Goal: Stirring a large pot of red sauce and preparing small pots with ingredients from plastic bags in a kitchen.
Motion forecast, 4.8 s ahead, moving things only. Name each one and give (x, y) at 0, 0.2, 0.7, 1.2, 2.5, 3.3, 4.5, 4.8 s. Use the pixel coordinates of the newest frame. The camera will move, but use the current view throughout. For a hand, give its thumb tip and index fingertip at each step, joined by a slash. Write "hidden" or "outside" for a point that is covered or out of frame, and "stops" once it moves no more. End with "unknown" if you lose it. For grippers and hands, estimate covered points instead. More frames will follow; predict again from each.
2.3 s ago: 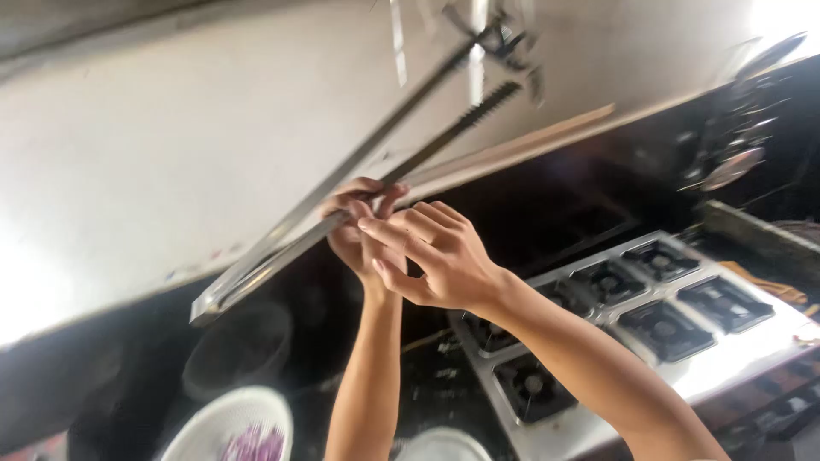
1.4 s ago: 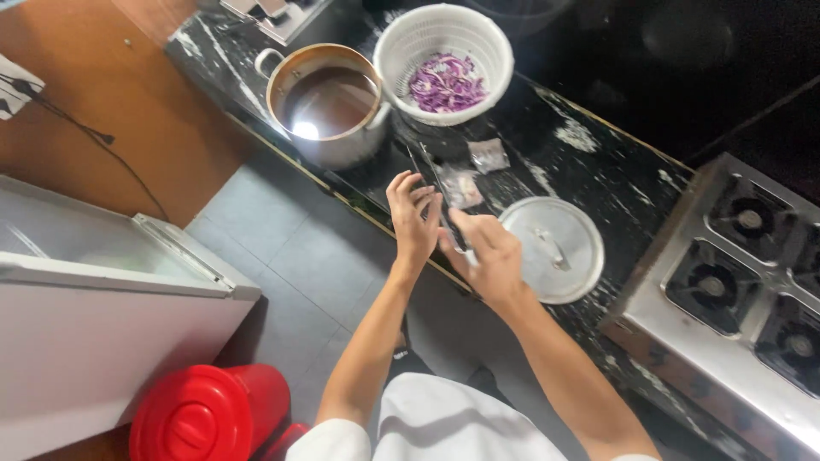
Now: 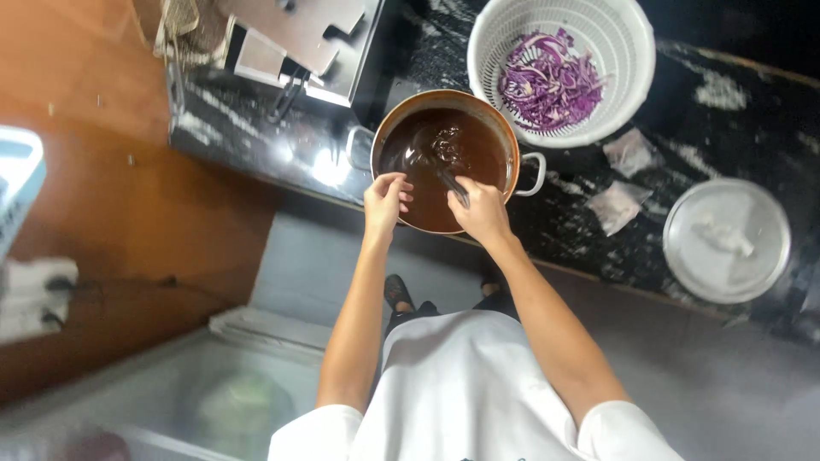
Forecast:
long metal tongs: (442, 173) (449, 197) (467, 149) (482, 184) (464, 207) (481, 201) (465, 205) (469, 168)
left hand: (399, 178)/(405, 175) (396, 173)/(402, 170) (396, 180)/(400, 179) (405, 174)/(410, 175) (414, 186)/(415, 185) (420, 189)/(422, 190) (439, 215)/(398, 159) (437, 214)/(393, 158)
right hand: (450, 193)/(455, 178) (465, 214)/(471, 201) (466, 161)/(473, 153) (484, 197)/(491, 187) (466, 222)/(474, 208) (480, 224)/(489, 211) (470, 227)/(480, 215) (462, 183)/(471, 171)

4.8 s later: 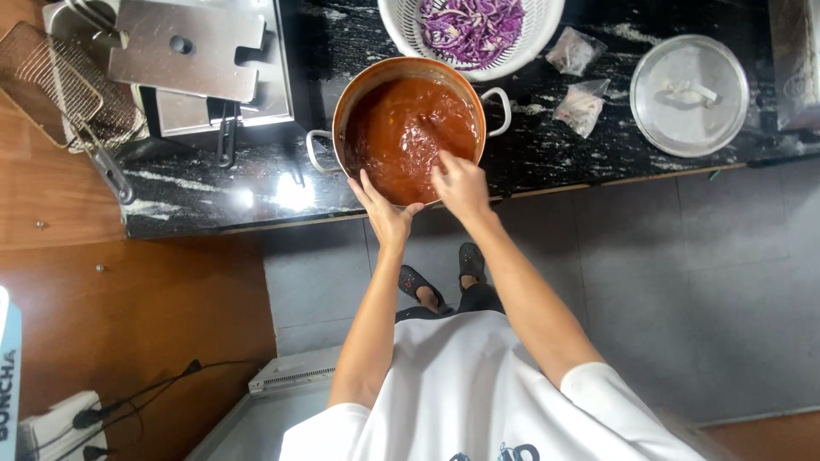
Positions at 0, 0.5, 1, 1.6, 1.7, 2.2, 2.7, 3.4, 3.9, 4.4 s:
long metal tongs: (436, 150) (455, 156) (446, 184) (445, 180) (455, 158) (457, 179) (432, 186) (447, 190) (426, 193) (429, 165)
right hand: (435, 166)/(439, 151) (464, 176)/(466, 163) (468, 197)/(467, 186) (468, 191)/(468, 180) (470, 170)/(470, 160) (478, 192)/(478, 181) (449, 203)/(448, 187) (463, 200)/(465, 187) (437, 204)/(435, 194) (429, 174)/(432, 159)

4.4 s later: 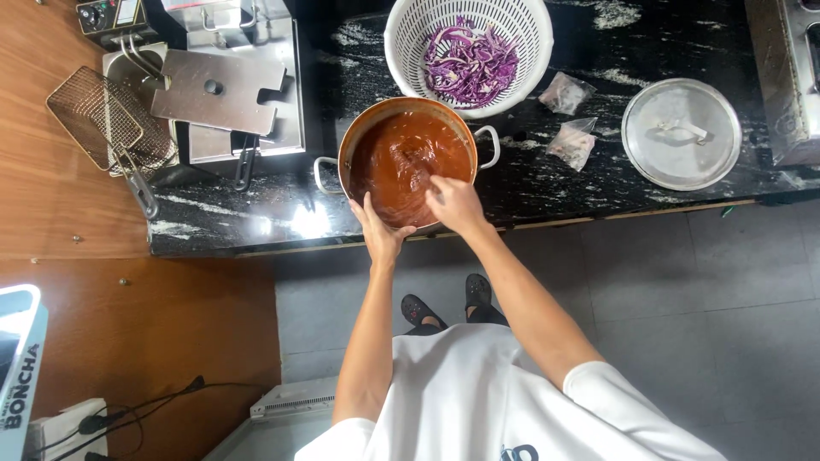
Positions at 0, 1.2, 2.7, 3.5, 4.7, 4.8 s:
long metal tongs: (429, 182) (416, 194) (424, 192) (444, 189) (448, 186) (443, 206)
left hand: (416, 229)/(364, 192) (416, 227)/(361, 190) (402, 211)/(372, 211) (408, 201)/(373, 207) (417, 199)/(374, 204) (418, 200)/(375, 205)
right hand: (429, 190)/(433, 176) (437, 207)/(438, 194) (439, 210)/(439, 197) (444, 203)/(445, 192) (453, 207)/(454, 194) (445, 214)/(446, 199)

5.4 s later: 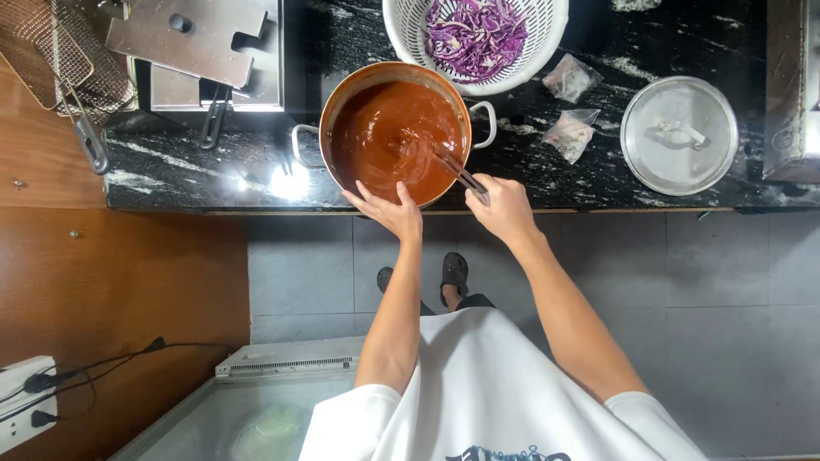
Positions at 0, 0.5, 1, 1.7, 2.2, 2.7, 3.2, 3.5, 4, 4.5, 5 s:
long metal tongs: (457, 170) (423, 182) (406, 182) (452, 173) (403, 147) (446, 154) (414, 178) (428, 144) (421, 189) (452, 198) (601, 258)
left hand: (400, 183)/(354, 182) (388, 196)/(353, 187) (393, 195)/(358, 184) (391, 197)/(362, 183) (385, 196)/(360, 184) (413, 199)/(385, 178) (408, 196)/(386, 181) (409, 198)/(389, 183) (418, 205)/(400, 191) (449, 221)/(440, 208) (561, 254)/(572, 234)
right hand: (468, 191)/(471, 179) (434, 201)/(437, 186) (413, 192)/(418, 177) (458, 174)/(464, 171) (409, 156)/(413, 146) (449, 165)/(454, 162) (415, 187)/(420, 180) (432, 156)/(437, 147) (419, 199)/(425, 195) (471, 251)/(481, 231) (631, 310)/(646, 291)

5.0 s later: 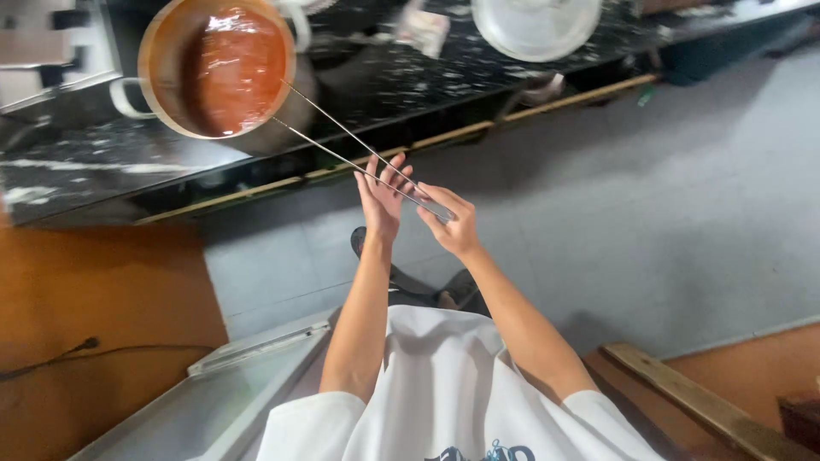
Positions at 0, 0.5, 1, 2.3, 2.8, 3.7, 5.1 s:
long metal tongs: (363, 159) (611, 166) (646, 172) (625, 166) (720, 232) outside outside
small aluminium pot with a shiny base: hidden (584, 100) (584, 100) (614, 114) outside outside outside
small aluminium pot with a stained interior: hidden hidden hidden (551, 129) (716, 122) outside outside
left hand: (356, 171)/(377, 152) (603, 204)/(602, 202) (539, 148)/(529, 142) (545, 167)/(542, 151) (654, 169)/(650, 154) outside outside
right hand: (420, 207)/(422, 182) (570, 225)/(583, 216) (588, 182)/(596, 182) (582, 169)/(588, 171) (688, 215)/(691, 207) outside outside

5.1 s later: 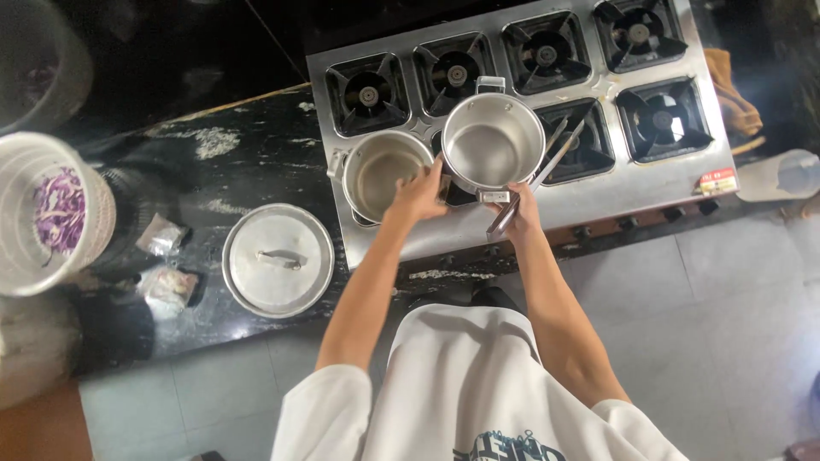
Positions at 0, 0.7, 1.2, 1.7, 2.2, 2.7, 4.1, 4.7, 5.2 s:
long metal tongs: (541, 173) (536, 144) (476, 121) (490, 135) (504, 114) (390, 196) outside outside outside
small aluminium pot with a shiny base: (493, 143) (472, 155) (453, 166) (453, 176) (445, 164) (445, 164) hidden hidden hidden
small aluminium pot with a stained interior: (387, 177) (362, 177) (337, 179) (337, 179) (337, 179) (337, 179) (337, 179) hidden hidden
left hand: (442, 209)/(434, 150) (414, 194)/(404, 173) (430, 206)/(437, 222) (416, 204)/(424, 219) (366, 214)/(386, 219) (356, 216)/(365, 218) (6, 358)/(24, 351) outside outside
right hand: (513, 183)/(500, 179) (508, 186)/(511, 181) (493, 162)/(498, 157) (492, 184)/(501, 175) (493, 196)/(509, 191) (398, 262)/(406, 247) outside outside outside

